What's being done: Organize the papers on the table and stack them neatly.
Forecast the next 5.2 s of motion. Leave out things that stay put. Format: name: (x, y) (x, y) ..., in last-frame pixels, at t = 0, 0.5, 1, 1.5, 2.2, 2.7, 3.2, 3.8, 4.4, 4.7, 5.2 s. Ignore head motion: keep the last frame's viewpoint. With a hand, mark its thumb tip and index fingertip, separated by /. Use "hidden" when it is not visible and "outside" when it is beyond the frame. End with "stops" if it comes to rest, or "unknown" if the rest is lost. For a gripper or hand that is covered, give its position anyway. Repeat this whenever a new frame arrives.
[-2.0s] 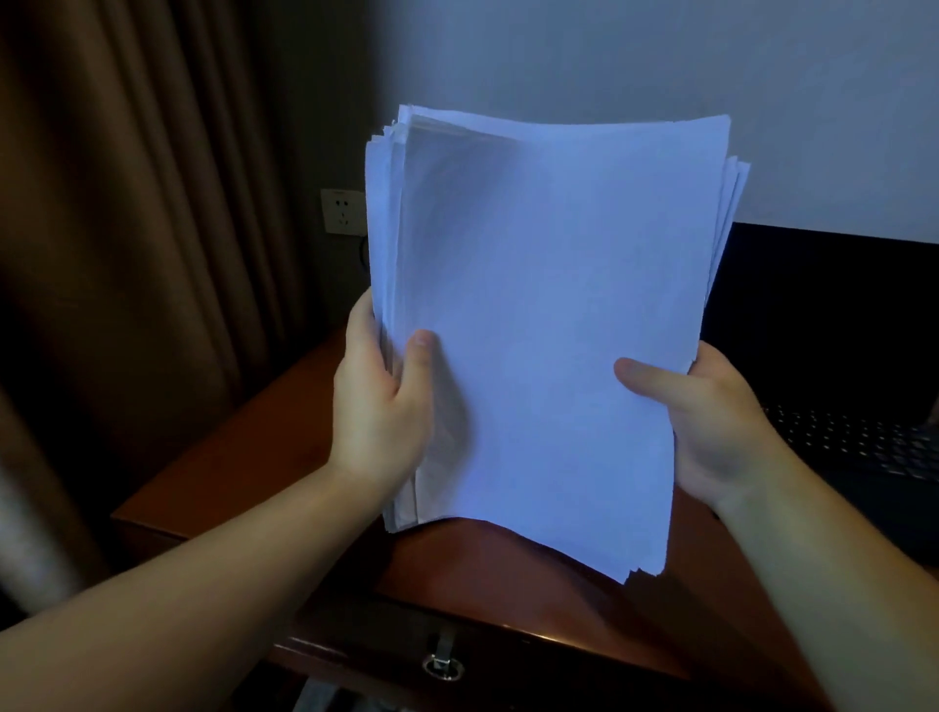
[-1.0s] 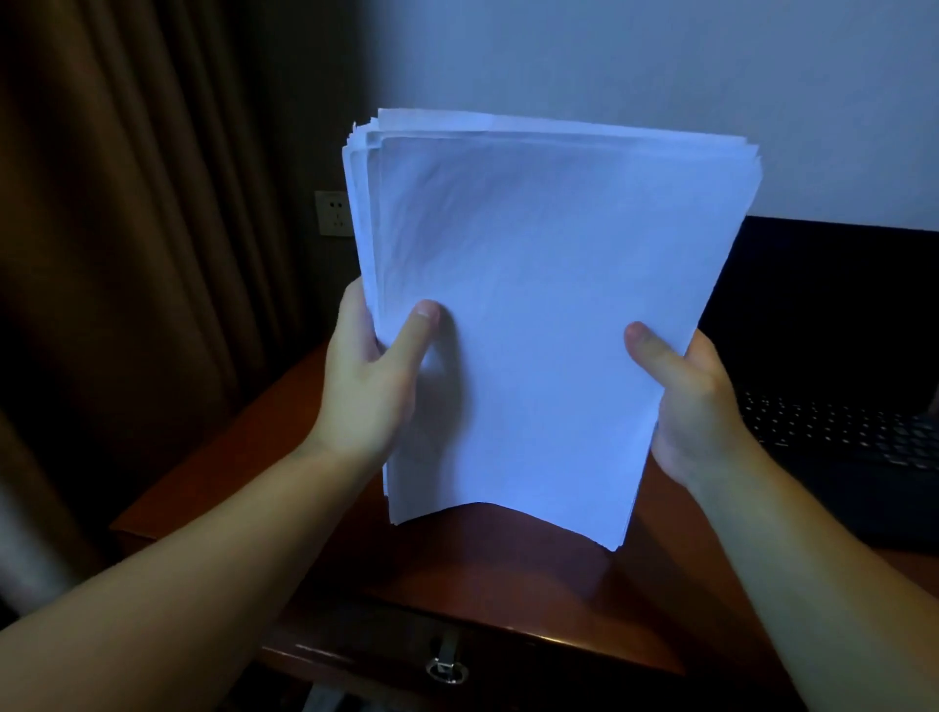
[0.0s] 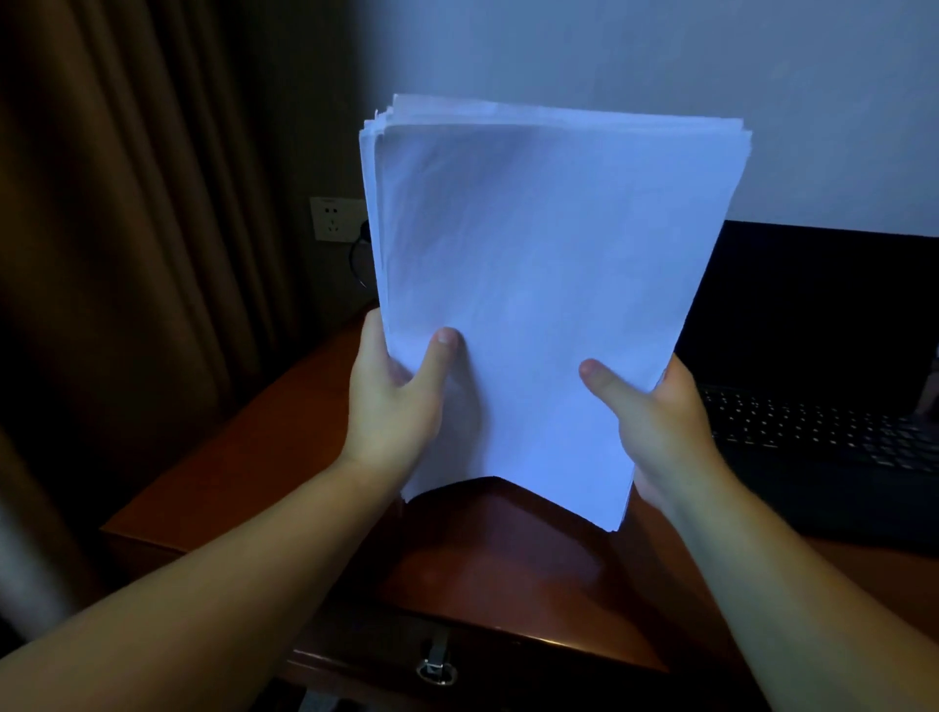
stack of white paper: (540, 305) (550, 298) (556, 332) (548, 331) (481, 359) (491, 356) (545, 418) (533, 384) (529, 383) (533, 367) (533, 386)
left hand: (445, 329)/(426, 298) (458, 362)/(436, 338) (478, 409)/(447, 366) (487, 338)/(443, 283) (427, 338)/(394, 332) (445, 356)/(412, 352) (350, 330)/(395, 361) (398, 356)/(375, 321) (393, 340)/(390, 312) (400, 326)/(394, 304) (412, 332)/(395, 302)
right hand: (582, 362)/(601, 330) (581, 377)/(594, 349) (573, 424)/(583, 393) (571, 426)/(582, 395) (712, 376)/(578, 368) (582, 403)/(616, 350) (658, 416)/(665, 363) (641, 390)/(676, 335) (666, 344)/(651, 325) (661, 341)/(655, 316) (651, 363)/(654, 333)

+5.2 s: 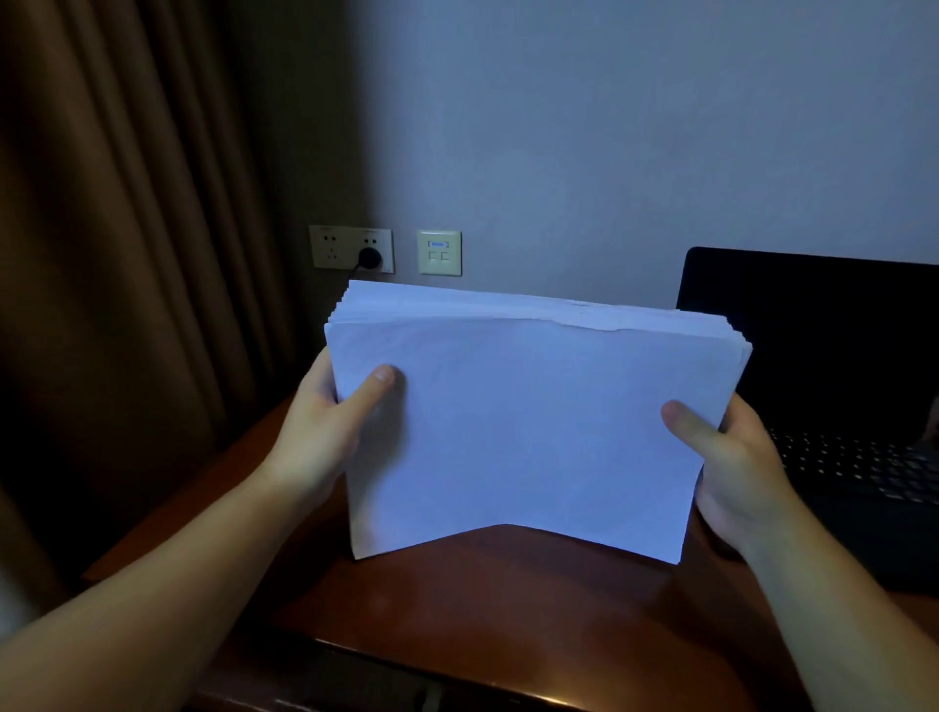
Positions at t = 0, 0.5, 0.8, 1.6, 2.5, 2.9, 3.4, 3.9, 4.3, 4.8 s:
stack of white paper: (528, 423) (533, 410) (531, 411) (530, 405) (530, 404) (537, 426) (525, 396) (504, 342) (502, 361) (511, 379)
left hand: (404, 368)/(388, 337) (398, 369)/(394, 344) (398, 378)/(397, 355) (427, 424)/(400, 370) (404, 394)/(407, 381) (365, 362)/(411, 404) (487, 392)/(466, 399) (455, 350)/(417, 308) (440, 380)/(403, 316) (425, 315)/(396, 272)
right hand: (647, 401)/(650, 367) (636, 406)/(644, 378) (645, 420)/(645, 376) (625, 424)/(637, 382) (625, 423)/(632, 375) (632, 444)/(624, 411) (600, 442)/(608, 404) (630, 405)/(641, 378) (590, 434)/(595, 378) (573, 362)/(591, 320)

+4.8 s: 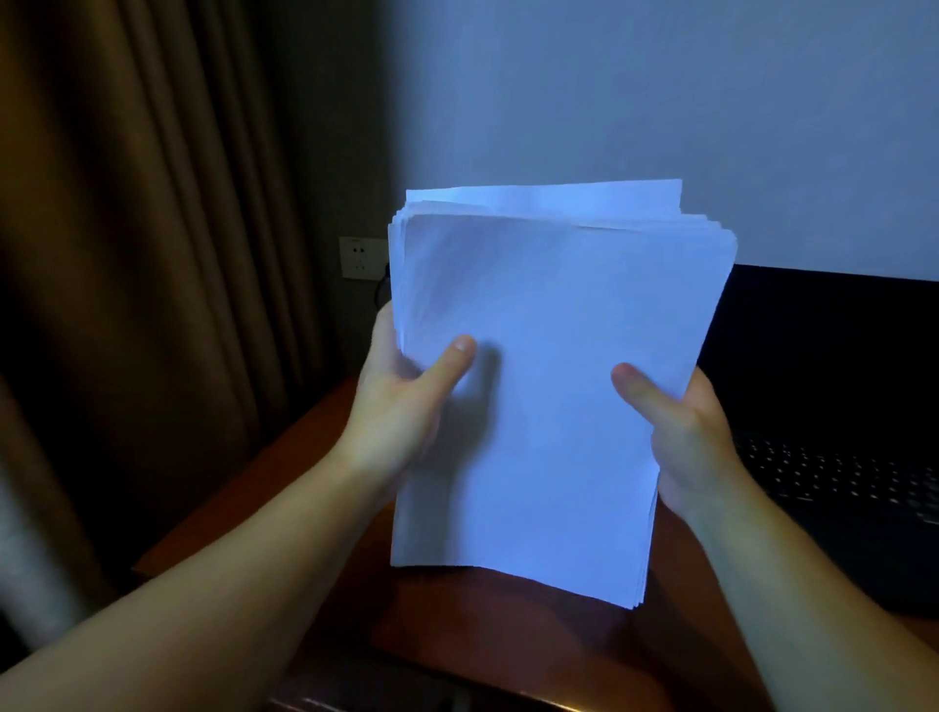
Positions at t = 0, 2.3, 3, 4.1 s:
stack of white paper: (543, 393) (558, 380) (559, 359) (555, 354)
left hand: (463, 331)/(433, 288) (497, 390)/(467, 377) (483, 411)/(467, 371) (487, 399)/(463, 363)
right hand: (605, 379)/(622, 338) (584, 404)/(603, 373) (575, 432)/(597, 399) (579, 429)/(594, 395)

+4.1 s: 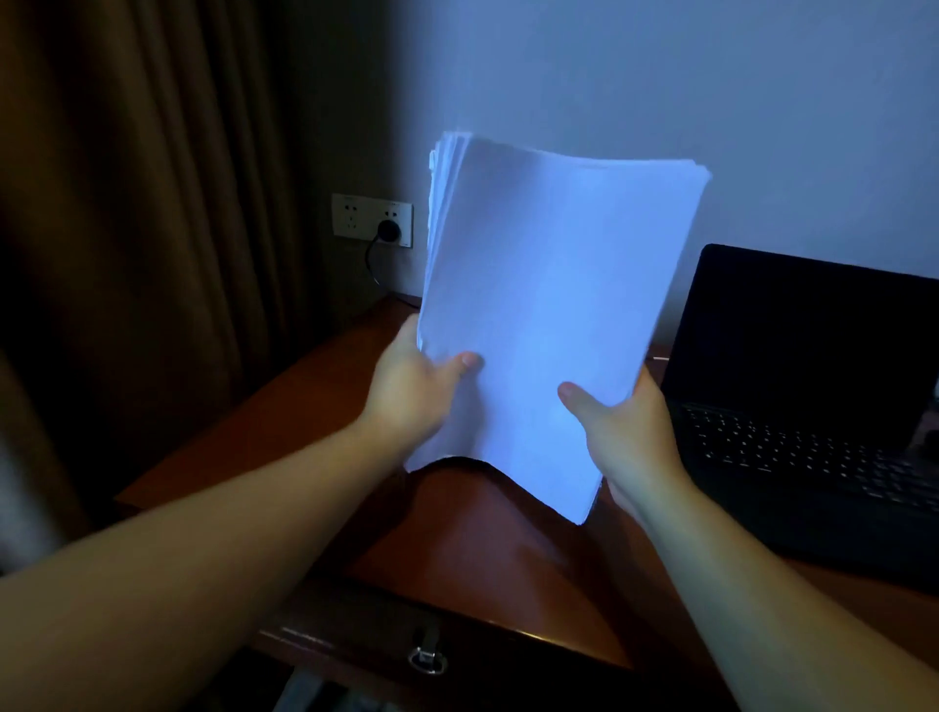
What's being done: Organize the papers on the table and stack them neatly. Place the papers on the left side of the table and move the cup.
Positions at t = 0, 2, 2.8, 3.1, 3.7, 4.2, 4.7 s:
stack of white paper: (543, 320) (345, 421) (370, 440) stops
left hand: (474, 357)/(453, 321) (204, 420)/(204, 421) (313, 380)/(315, 320) (397, 369)/(397, 325) (513, 287)/(507, 265) (605, 144)/(602, 132) (685, 237)/(685, 238)
right hand: (561, 390)/(578, 358) (340, 398)/(365, 429) (436, 385)/(475, 383) (461, 381)/(496, 352) (540, 297)/(555, 277) (646, 138)/(656, 120) (752, 221)/(724, 215)

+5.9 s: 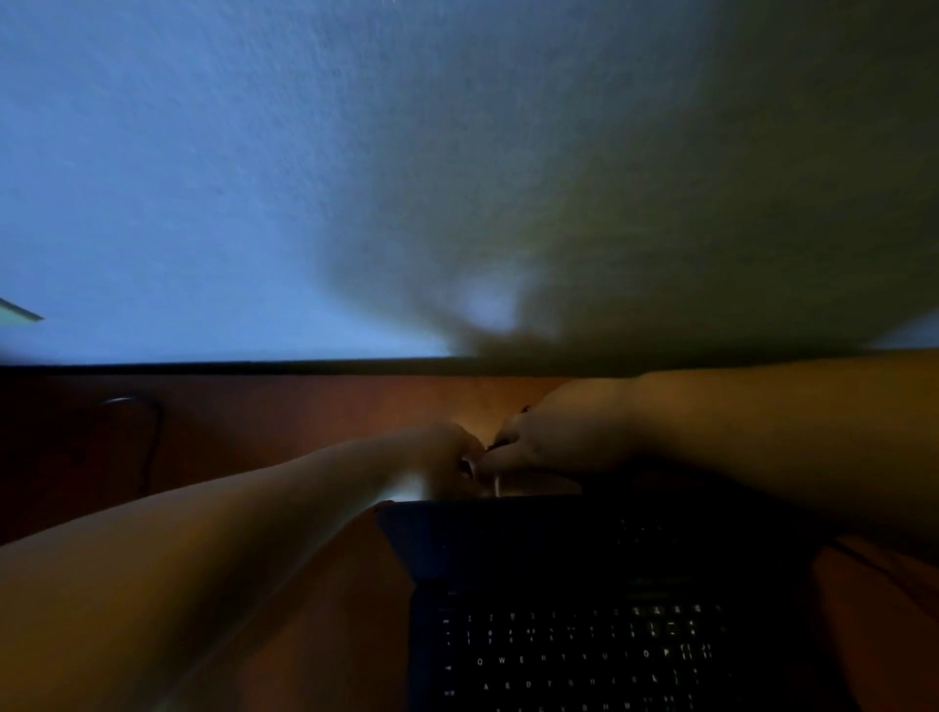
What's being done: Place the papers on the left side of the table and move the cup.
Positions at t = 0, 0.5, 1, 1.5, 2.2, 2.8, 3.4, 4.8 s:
white mug: (525, 482) (518, 442) (571, 297) hidden hidden outside outside outside
black power cable: (866, 558) (866, 558) (866, 558) (866, 558) (866, 558) (866, 558) (866, 558) (807, 502)
left hand: (480, 491)/(481, 486) (471, 457)/(468, 468) (547, 380)/(527, 395) unknown
right hand: (511, 484)/(482, 471) (552, 487)/(483, 414) (565, 387)/(556, 214) unknown

